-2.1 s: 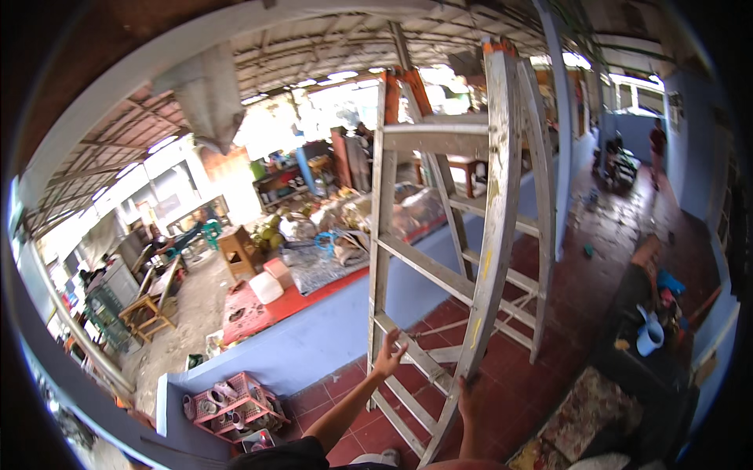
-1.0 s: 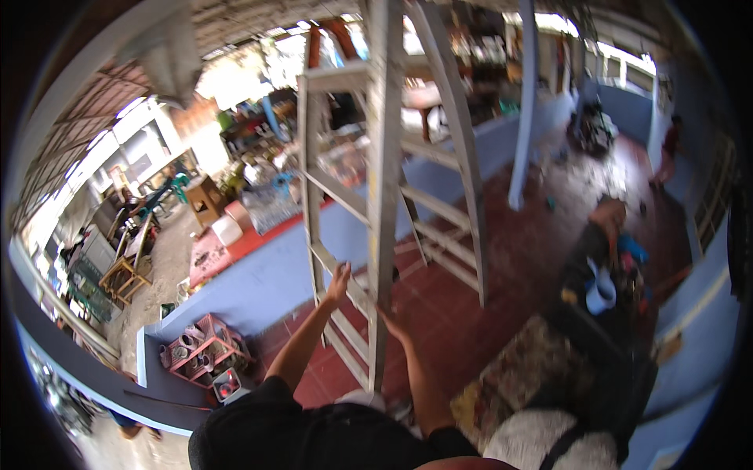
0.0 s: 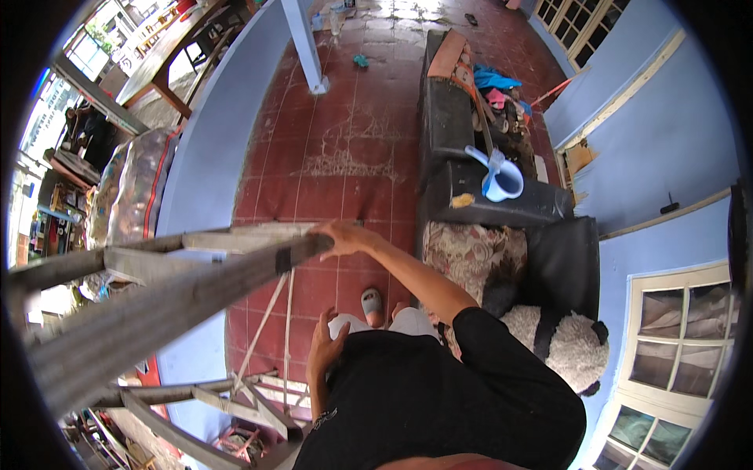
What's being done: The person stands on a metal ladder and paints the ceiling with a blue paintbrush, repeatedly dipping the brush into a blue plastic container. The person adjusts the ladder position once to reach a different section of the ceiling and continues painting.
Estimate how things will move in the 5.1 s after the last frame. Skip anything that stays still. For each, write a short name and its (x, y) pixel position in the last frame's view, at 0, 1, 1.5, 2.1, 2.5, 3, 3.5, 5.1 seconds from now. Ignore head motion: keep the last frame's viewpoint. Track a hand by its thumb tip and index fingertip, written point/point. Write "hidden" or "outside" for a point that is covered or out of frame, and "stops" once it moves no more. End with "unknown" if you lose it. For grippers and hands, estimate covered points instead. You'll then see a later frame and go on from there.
metal folding ladder: (165, 317) (193, 267) (193, 267) (195, 311) (198, 298) (141, 355) stops
blue plastic paint dipper: (504, 181) (504, 181) (504, 181) (504, 181) (504, 181) (504, 181) (508, 180) (176, 192)
blue paintbrush: (492, 169) (492, 169) (492, 169) (492, 169) (492, 169) (492, 169) (490, 182) (177, 184)
left hand: (348, 326)/(333, 308) (265, 240)/(230, 262) (264, 243)/(247, 261) (338, 284)/(328, 298) (349, 282)/(342, 293) (393, 198)/(401, 203) (470, 171)/(470, 176) (335, 169)/(352, 191)
right hand: (324, 259)/(308, 230) (299, 184)/(297, 183) (266, 207)/(258, 208) (160, 265)/(177, 281) (169, 265)/(189, 275) (229, 211)/(228, 214) (421, 197)/(427, 212) (206, 188)/(200, 188)

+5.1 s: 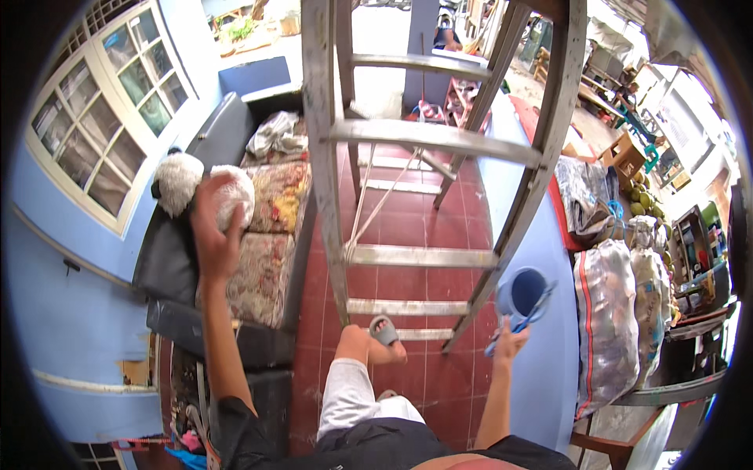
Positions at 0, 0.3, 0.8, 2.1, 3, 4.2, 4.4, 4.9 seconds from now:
blue plastic paint dipper: (524, 294) (585, 163) (541, 60) (545, 4) outside outside outside outside
blue paintbrush: (533, 311) (600, 172) hidden (563, 8) outside outside outside outside
left hand: (251, 216)/(242, 196) outside outside outside outside outside outside outside
right hand: (500, 326)/(509, 326) (568, 190)/(575, 196) (547, 95)/(545, 100) (543, 35)/(549, 43) (550, 16)/(552, 25) outside outside outside

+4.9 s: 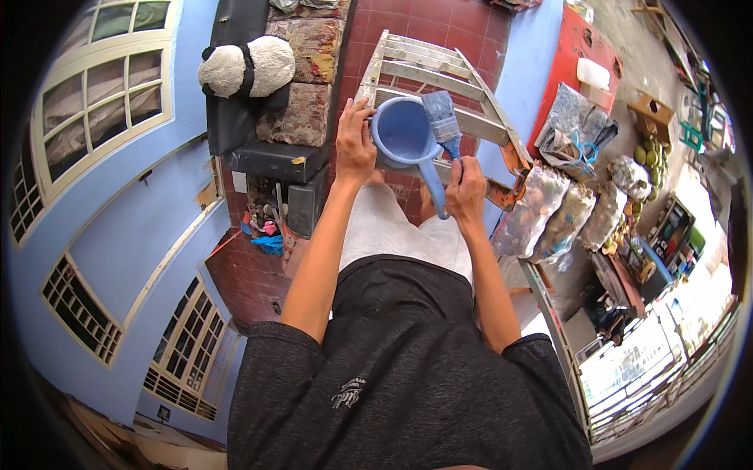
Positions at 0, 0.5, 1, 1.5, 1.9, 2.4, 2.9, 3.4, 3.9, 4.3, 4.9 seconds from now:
blue paintbrush: (447, 132) (424, 141) (428, 140) (430, 139) (420, 131) (434, 129) (422, 126) (419, 124) (443, 128) (516, 167) (625, 377)
left hand: (368, 121)/(373, 111) (388, 128)/(380, 110) (389, 133)/(382, 109) (387, 133)/(379, 108) (387, 133)/(379, 109) (387, 131)/(379, 106) (387, 130)/(379, 104) (385, 130)/(377, 105) (386, 129)/(379, 104) (385, 123)/(376, 97) (384, 113)/(373, 83)
right hand: (452, 161)/(456, 164) (433, 163)/(433, 152) (433, 137)/(429, 137) (428, 133)/(431, 126) (417, 126)/(421, 118) (436, 123)/(435, 118) (418, 120)/(419, 117) (413, 120)/(416, 116) (450, 126)/(447, 118) (535, 180)/(529, 159) (633, 371)/(642, 372)

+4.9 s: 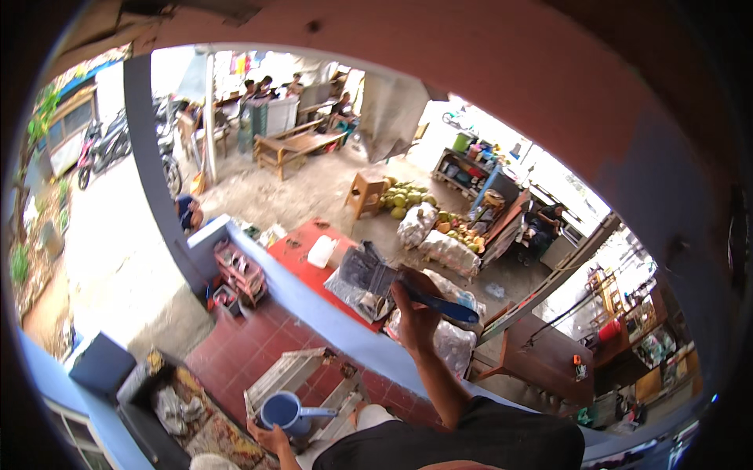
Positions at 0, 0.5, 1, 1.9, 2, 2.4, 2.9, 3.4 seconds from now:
blue paintbrush: (404, 288) (597, 284) (498, 129) (381, 162) (411, 175) (381, 123) (396, 58) (367, 29)
right hand: (391, 287)/(401, 270) (588, 242)/(633, 217) (513, 124)/(514, 68) (389, 134)/(387, 110) (441, 148)/(452, 108) (410, 130)/(401, 68) (438, 66)/(429, 21) (396, 41)/(391, 9)

